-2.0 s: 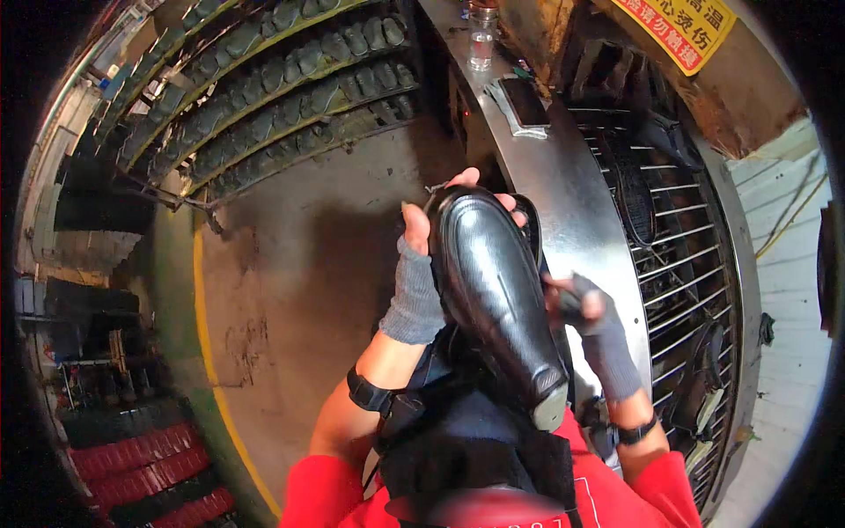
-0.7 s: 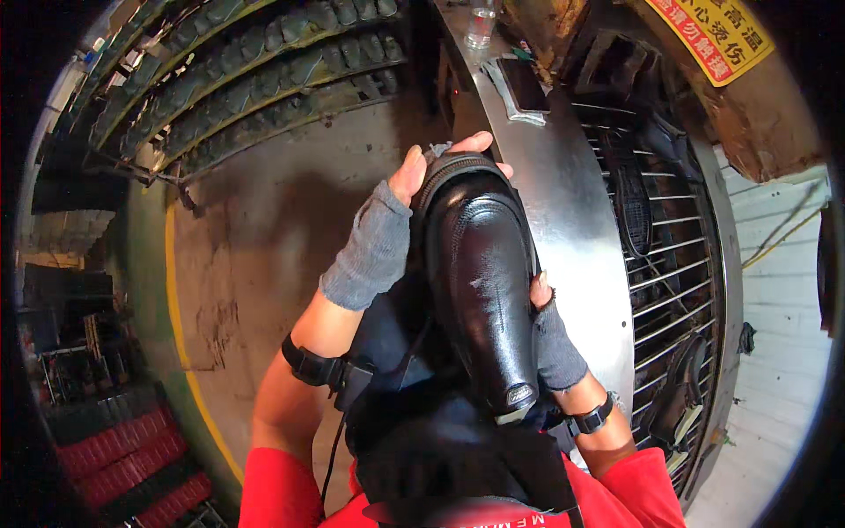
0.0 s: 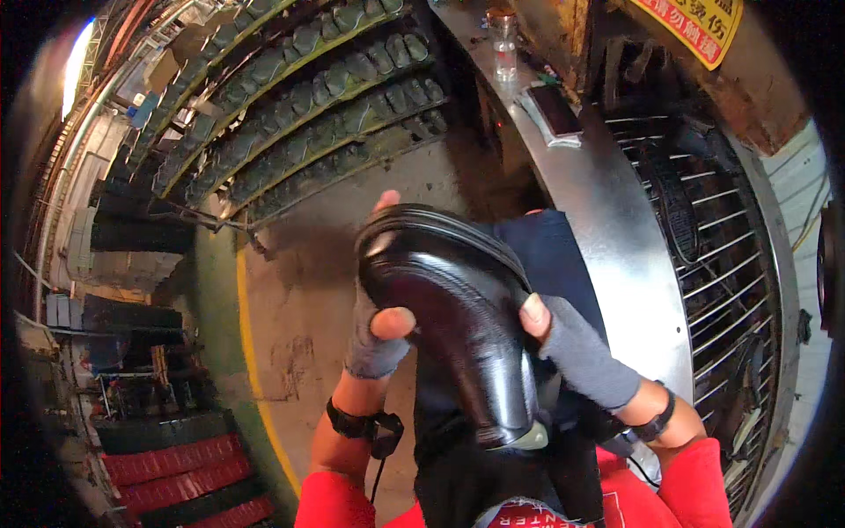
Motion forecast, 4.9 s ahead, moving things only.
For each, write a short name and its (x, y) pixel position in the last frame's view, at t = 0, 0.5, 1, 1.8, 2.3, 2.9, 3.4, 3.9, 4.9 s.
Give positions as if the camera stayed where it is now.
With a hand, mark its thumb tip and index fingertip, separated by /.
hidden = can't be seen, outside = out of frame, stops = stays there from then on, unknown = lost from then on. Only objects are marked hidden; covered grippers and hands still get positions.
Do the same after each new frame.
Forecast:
black leather shoe upper on last: (462, 317) (484, 358) (604, 357) (621, 331) (631, 323) (525, 312) (514, 272) (503, 220) (588, 281)
black rubber sole: (456, 231) (491, 282) (579, 269) (562, 288) (566, 310) (524, 309) (546, 366) (534, 294) (589, 374)
left hand: (398, 332)/(382, 194) (394, 317)/(491, 250) (616, 352)/(607, 241) (564, 355)/(529, 284) (540, 371)/(551, 276) (512, 266)/(498, 215) (515, 409)/(525, 363) (519, 270)/(503, 237) (557, 393)/(567, 216)
right hand: (517, 305)/(500, 325) (552, 353)/(541, 314) (606, 323)/(597, 245) (671, 333)/(630, 320) (591, 306)/(590, 281) (533, 238)/(531, 229) (566, 401)/(572, 363) (533, 276)/(536, 243) (651, 259)/(604, 272)

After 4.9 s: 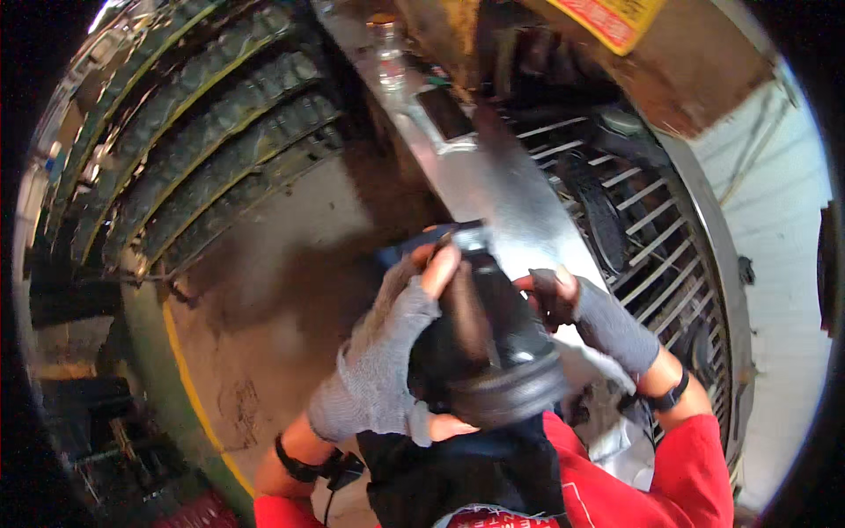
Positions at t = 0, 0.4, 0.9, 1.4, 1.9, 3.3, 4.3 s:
black leather shoe upper on last: (482, 317) (628, 288) (683, 363) stops
black rubber sole: (508, 393) (576, 273) hidden hidden hidden hidden hidden
black leather shoe upper on last: (631, 139) (631, 139) (631, 139) (631, 139) (631, 139) (646, 229) (488, 292)
black rubber sole: (597, 214) (597, 214) (597, 214) (604, 220) (444, 326) (451, 315) (448, 381)
black rubber sole: hidden hidden hidden hidden (504, 146) (584, 190) (584, 190)
left hand: (478, 421)/(452, 249) (479, 330)/(505, 302) (416, 330)/(422, 317) (482, 328)/(475, 279) (444, 332)/(450, 330) (445, 326)/(448, 313) (440, 251)/(425, 205)
right hand: (555, 266)/(510, 278) (664, 295)/(648, 311) (647, 319)/(666, 282) (619, 265)/(625, 239) (544, 201)/(548, 185) (673, 255)/(687, 226) (546, 385)/(561, 313)

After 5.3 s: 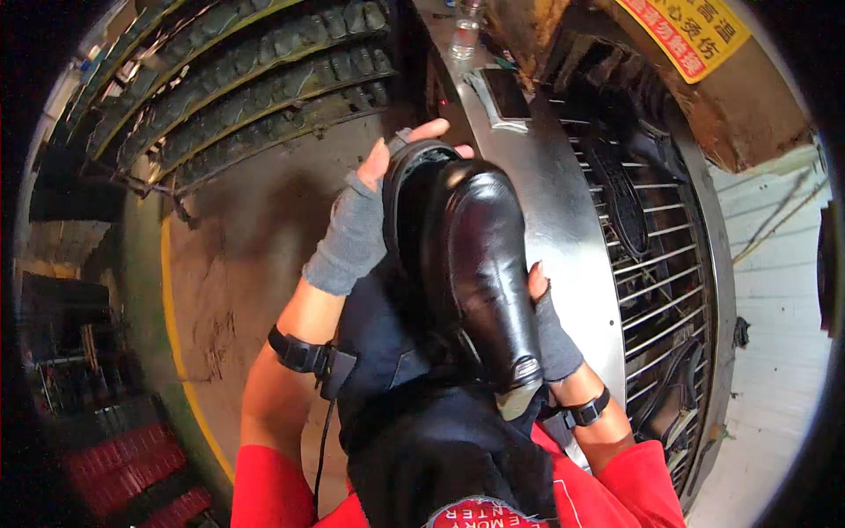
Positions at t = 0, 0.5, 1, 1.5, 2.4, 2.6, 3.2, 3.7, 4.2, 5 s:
black leather shoe upper on last: (483, 271) (474, 293) (440, 300) (399, 346) (399, 286) (430, 278) (485, 266) (426, 285) (425, 215) (436, 207)
black rubber sole: (412, 205) (432, 186) (414, 195) (388, 255) (406, 171) (424, 194) (488, 185) (446, 282) (449, 307) (467, 318)
left hand: (374, 135)/(439, 128) (393, 144)/(470, 149) (411, 331)/(387, 165) (309, 324)/(341, 220) (489, 224)/(396, 122) (478, 242)/(375, 158) (501, 317)/(473, 227) (407, 307)/(423, 261) (449, 304)/(427, 235) (442, 255)/(431, 217)
right hand: (536, 259)/(472, 276) (514, 272)/(474, 288) (484, 291)/(448, 310) (450, 338)/(447, 286) (534, 376)/(545, 216) (521, 347)/(519, 266) (527, 373)/(548, 274) (474, 243)/(475, 204) (480, 285)/(478, 249) (457, 263)/(463, 217)

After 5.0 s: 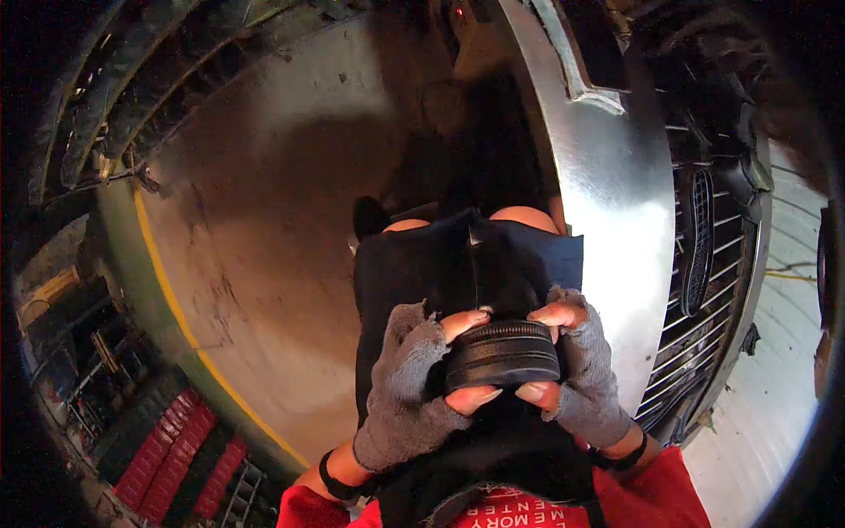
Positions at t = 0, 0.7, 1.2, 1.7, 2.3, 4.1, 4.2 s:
black leather shoe upper on last: (482, 280) outside (695, 432) (709, 381) (692, 364) hidden hidden
black rubber sole: (502, 356) (518, 489) (657, 364) (710, 329) (689, 327) hidden hidden
black rubber sole: (696, 242) (696, 242) (696, 242) (696, 242) (696, 242) (515, 365) (510, 358)
black rubber sole: hidden hidden hidden (752, 163) (752, 163) (769, 169) (752, 161)
left hand: (493, 383)/(478, 315) (509, 506)/(539, 405) (563, 434)/(600, 417) (497, 383)/(518, 364) (515, 354)/(505, 341) (494, 350)/(498, 321) (482, 345)/(482, 319)
right hand: (512, 393)/(529, 322) (551, 493)/(561, 412) (693, 415)/(688, 398) (689, 346)/(718, 349) (686, 346)/(714, 333) (711, 190)/(726, 147) (723, 179)/(730, 149)

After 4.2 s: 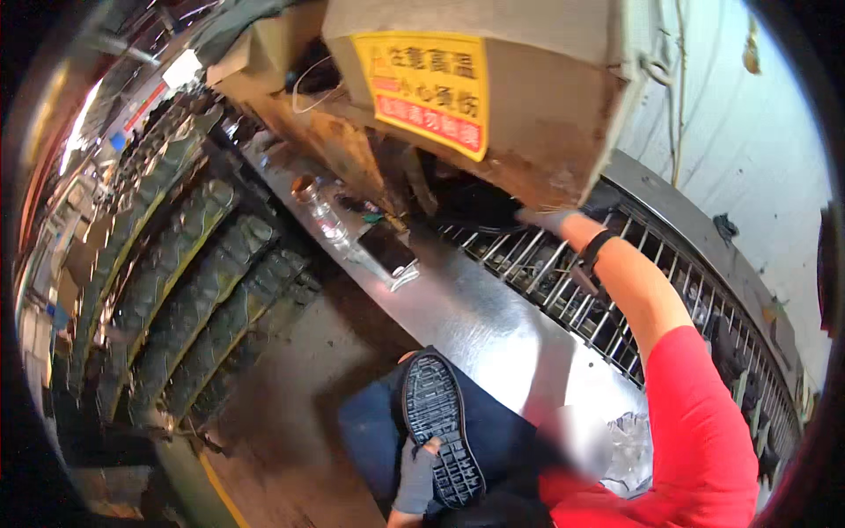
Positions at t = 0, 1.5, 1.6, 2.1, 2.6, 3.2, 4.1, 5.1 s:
black leather shoe upper on last: (597, 202) (562, 366) (517, 405) (478, 459) (471, 463) (468, 453) (516, 396) (403, 472)
black rubber sole: (442, 429) (405, 468) (405, 468) (405, 468) (405, 468) (405, 468) (398, 453) (347, 416)
black rubber sole: (478, 207) (455, 305) stops
left hand: (430, 434)/(431, 424) (434, 425)/(409, 394) (455, 410)/(421, 373) (453, 487)/(400, 433) (407, 467)/(399, 455) (362, 442)/(374, 437) (347, 398)/(374, 370) (317, 411)/(360, 367)
right hand: (516, 222)/(504, 202) (599, 362)/(589, 340) (568, 411)/(559, 367) (522, 407)/(476, 425) (526, 402)/(470, 430) (533, 390)/(468, 433) (560, 340)/(525, 358) (467, 413)/(441, 442)

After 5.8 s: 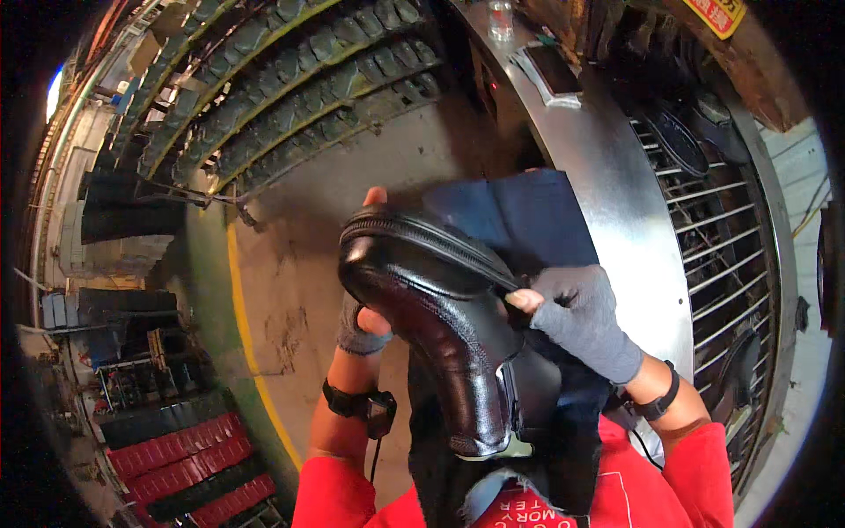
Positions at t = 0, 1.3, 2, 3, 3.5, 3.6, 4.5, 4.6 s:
black leather shoe upper on last: (442, 330) (619, 330) (602, 301) (515, 270) (504, 226) (510, 207) (515, 220) (539, 212)
black rubber sole: (436, 240) (588, 249) (538, 261) (510, 266) (524, 315) (520, 260) (519, 281) (537, 281)
left hand: (361, 328)/(382, 200) (631, 314)/(601, 191) (559, 329)/(505, 245) (508, 234)/(495, 180) (502, 336)/(508, 285) (507, 286)/(500, 238) (510, 324)/(498, 191) (529, 324)/(524, 168)
right hand: (512, 303)/(537, 304) (632, 284)/(616, 220) (651, 310)/(621, 282) (523, 200)/(524, 185) (549, 334)/(543, 286) (539, 276)/(545, 238) (541, 298)/(528, 204) (613, 210)/(570, 209)

